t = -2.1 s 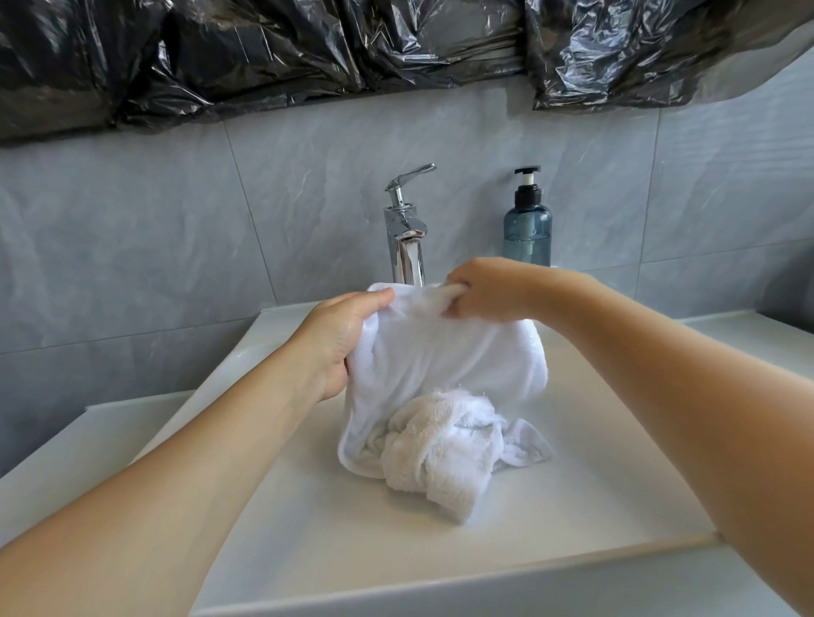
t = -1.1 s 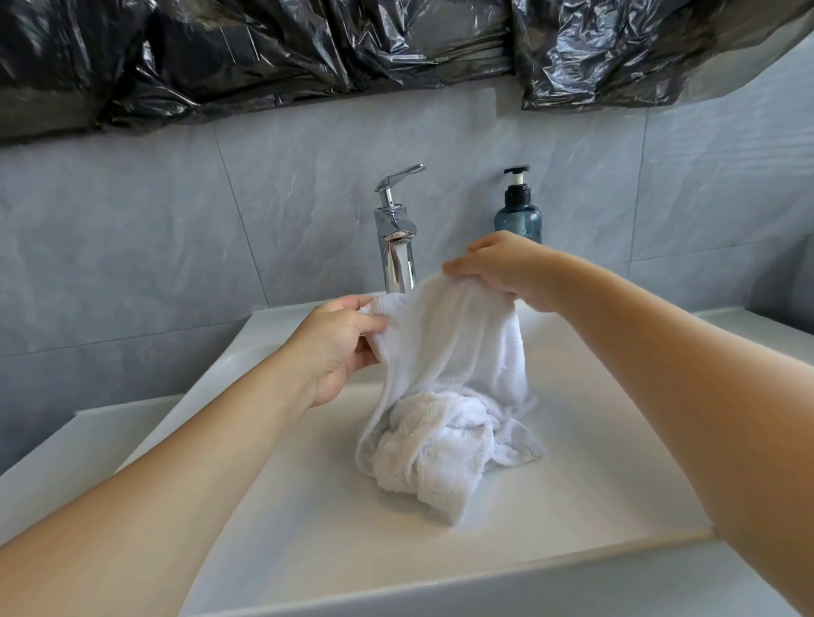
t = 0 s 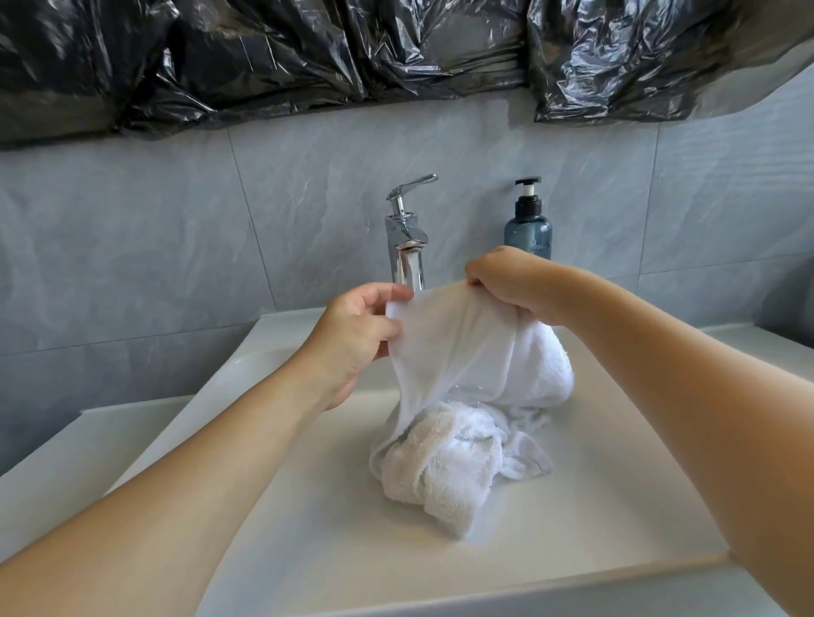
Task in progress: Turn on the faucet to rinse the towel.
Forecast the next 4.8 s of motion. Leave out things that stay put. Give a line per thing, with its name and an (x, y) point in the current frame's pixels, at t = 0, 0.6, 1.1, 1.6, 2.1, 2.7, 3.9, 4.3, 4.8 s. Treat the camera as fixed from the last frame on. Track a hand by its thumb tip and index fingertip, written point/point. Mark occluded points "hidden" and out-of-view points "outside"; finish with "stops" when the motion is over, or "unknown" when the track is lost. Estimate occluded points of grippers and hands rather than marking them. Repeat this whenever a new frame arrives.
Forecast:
white towel: (466, 397) (464, 404) (454, 402) (466, 397) (471, 391) (463, 392) (443, 399) (442, 393) (452, 407)
left hand: (399, 331)/(415, 298) (407, 324)/(405, 311) (398, 294)/(388, 321) (394, 303)/(405, 311) (416, 292)/(429, 295) (408, 293)/(419, 293) (390, 281)/(388, 289) (368, 259)/(365, 271) (450, 342)/(422, 345)
right hand: (474, 283)/(470, 290) (452, 362)/(450, 304) (469, 319)/(451, 331) (440, 292)/(449, 305) (446, 262)/(466, 293) (423, 273)/(456, 305) (427, 306)/(442, 330) (428, 298)/(435, 327) (425, 282)/(441, 316)

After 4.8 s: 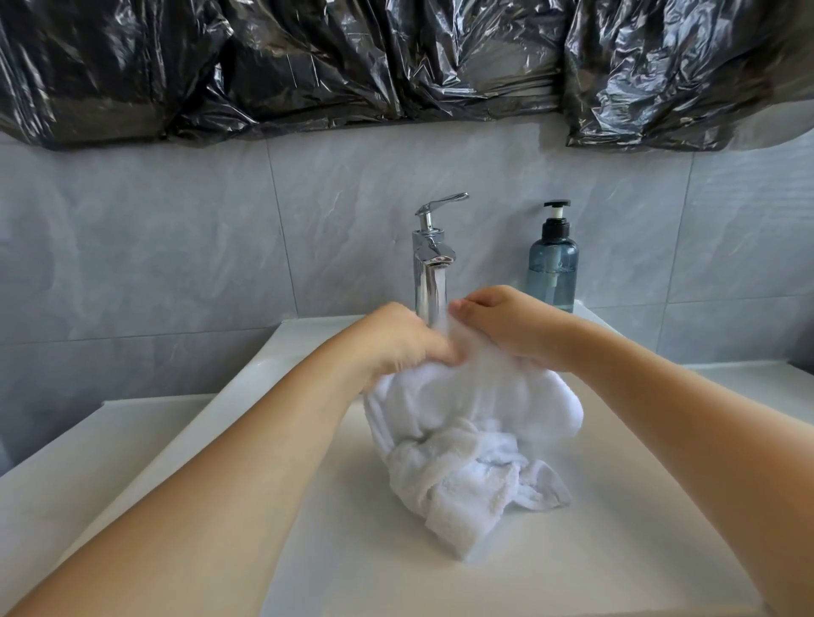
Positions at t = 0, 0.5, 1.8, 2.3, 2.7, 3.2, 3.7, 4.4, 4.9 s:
white towel: (471, 426) (449, 419) (448, 406) (448, 412) (448, 412) (459, 409) (469, 416) (466, 416) (481, 413)
left hand: (473, 359)/(444, 360) (413, 285)/(402, 294) (359, 256)/(350, 274) (371, 261)/(365, 276) (383, 262)/(379, 280) (399, 282)/(401, 296) (421, 334)/(430, 325) (396, 328)/(403, 315) (477, 373)/(443, 346)
right hand: (450, 298)/(464, 333) (456, 364)/(443, 362) (435, 328)/(454, 339) (435, 388)/(438, 304) (469, 348)/(464, 344) (484, 302)/(464, 313) (505, 314)/(469, 304) (473, 306)/(469, 306) (492, 293)/(494, 291)

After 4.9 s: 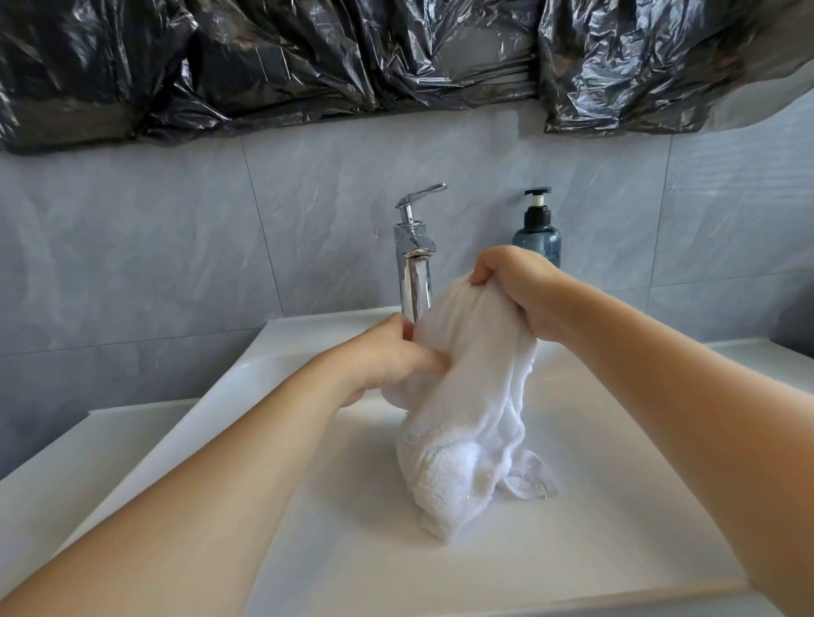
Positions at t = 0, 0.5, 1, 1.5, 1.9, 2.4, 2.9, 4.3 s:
white towel: (468, 405) (458, 406) (469, 414) (480, 409) (483, 410) (485, 410) (479, 418) (471, 411)
left hand: (461, 365)/(428, 340) (405, 308)/(410, 313) (441, 347)/(402, 324) (403, 316)/(410, 327) (414, 315)/(404, 337) (440, 370)/(458, 370) (428, 322)/(445, 329) (414, 296)/(414, 293)
right hand: (474, 284)/(476, 282) (482, 317)/(459, 325) (440, 325)/(446, 328) (454, 312)/(470, 334) (454, 317)/(485, 328) (460, 298)/(460, 321) (475, 338)/(465, 350) (429, 304)/(428, 329)

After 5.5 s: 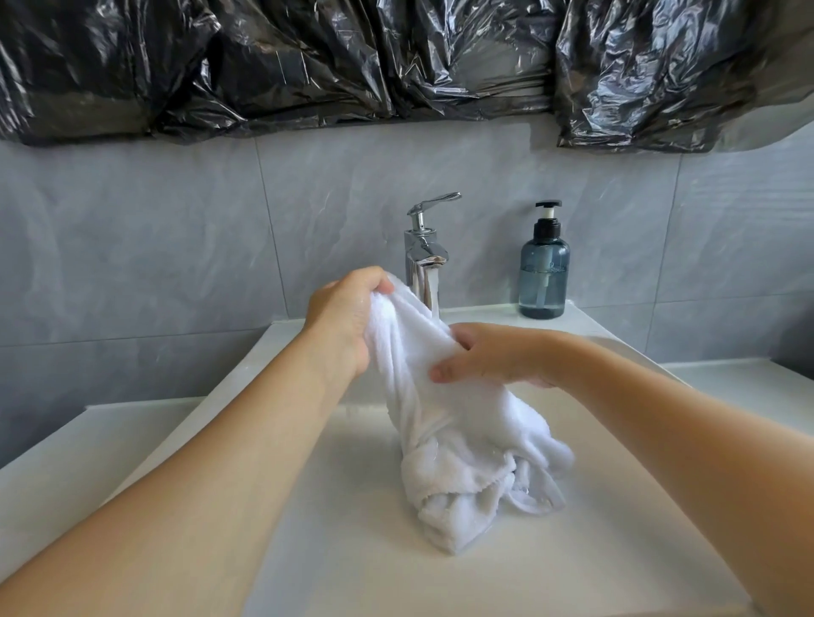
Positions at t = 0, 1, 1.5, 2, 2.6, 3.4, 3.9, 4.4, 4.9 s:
white towel: (458, 420) (452, 419) (448, 417) (436, 406) (446, 401) (450, 402) (465, 395) (449, 379) (464, 376)
left hand: (403, 289)/(394, 286) (417, 310)/(409, 304) (424, 345)/(419, 325) (384, 294)/(371, 283) (389, 304)/(372, 309) (428, 321)/(395, 292) (454, 357)/(433, 285) (423, 301)/(423, 313) (431, 302)/(428, 307)
right hand: (431, 378)/(430, 368) (441, 327)/(437, 310) (439, 336)/(431, 302) (425, 349)/(436, 325) (440, 319)/(440, 334) (447, 304)/(438, 325) (476, 282)/(467, 289) (450, 324)/(463, 276) (482, 293)/(489, 310)

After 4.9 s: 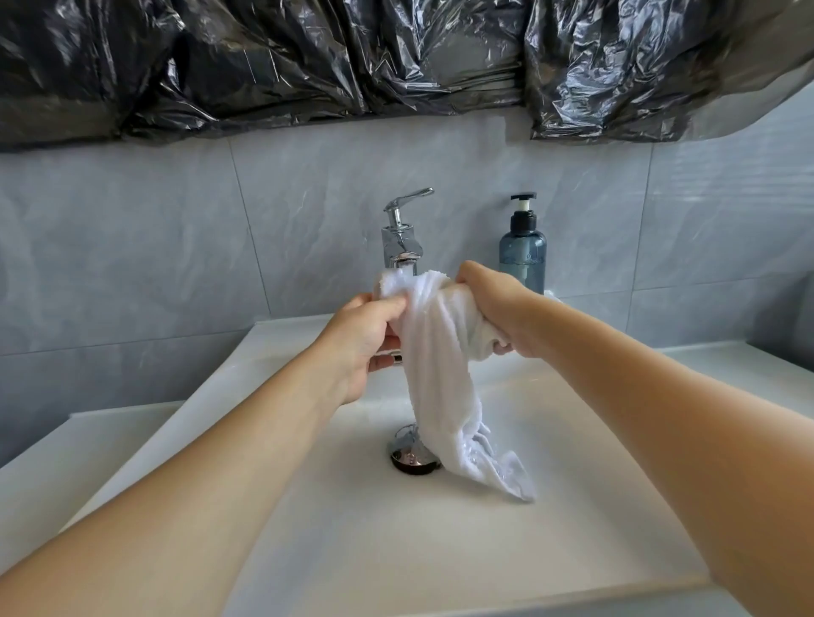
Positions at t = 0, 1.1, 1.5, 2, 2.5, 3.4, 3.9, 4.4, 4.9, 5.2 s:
white towel: (443, 369) (441, 395) (443, 395) (447, 400) (449, 400) (405, 367) (394, 376) (392, 371) (413, 378) (435, 370)
left hand: (407, 298)/(406, 302) (417, 319)/(409, 307) (422, 295)/(414, 308) (438, 320)/(424, 310) (437, 319)/(427, 315) (329, 254)/(332, 271) (319, 249)/(325, 270) (341, 245)/(354, 266) (387, 268)/(408, 292) (424, 317)/(423, 307)
right hand: (457, 287)/(465, 303) (431, 362)/(424, 348) (453, 407)/(433, 370) (464, 388)/(472, 375) (464, 396)/(469, 382) (422, 340)/(418, 302) (396, 359)/(399, 362) (393, 388)/(387, 349) (451, 363)/(436, 352) (477, 333)/(470, 329)

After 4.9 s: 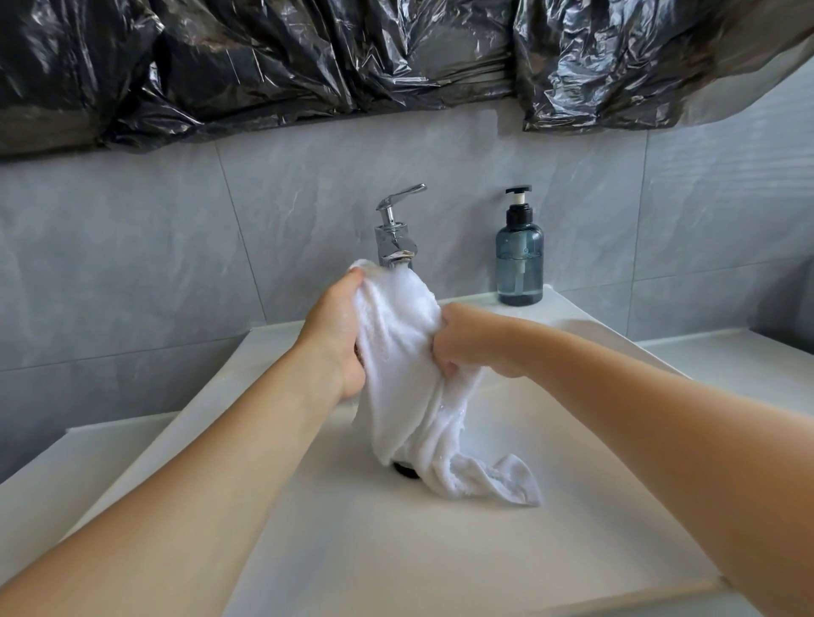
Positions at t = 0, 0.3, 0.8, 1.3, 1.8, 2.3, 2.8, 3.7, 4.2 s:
white towel: (412, 379) (434, 370) (433, 383) (454, 369) (454, 374) (441, 375) (388, 352) (393, 352) (401, 339)
left hand: (381, 267)/(404, 291) (421, 317)/(420, 306) (396, 304)/(393, 296) (420, 291)/(412, 309) (410, 311)/(408, 317) (378, 292)/(381, 312) (318, 288)/(326, 296) (344, 269)/(353, 290) (373, 271)/(379, 297)
right hand: (451, 363)/(436, 352) (477, 330)/(469, 327) (417, 346)/(414, 342) (432, 296)/(436, 307) (442, 295)/(437, 316) (414, 333)/(429, 325) (387, 366)/(416, 287) (396, 319)/(400, 336) (425, 283)/(424, 296)

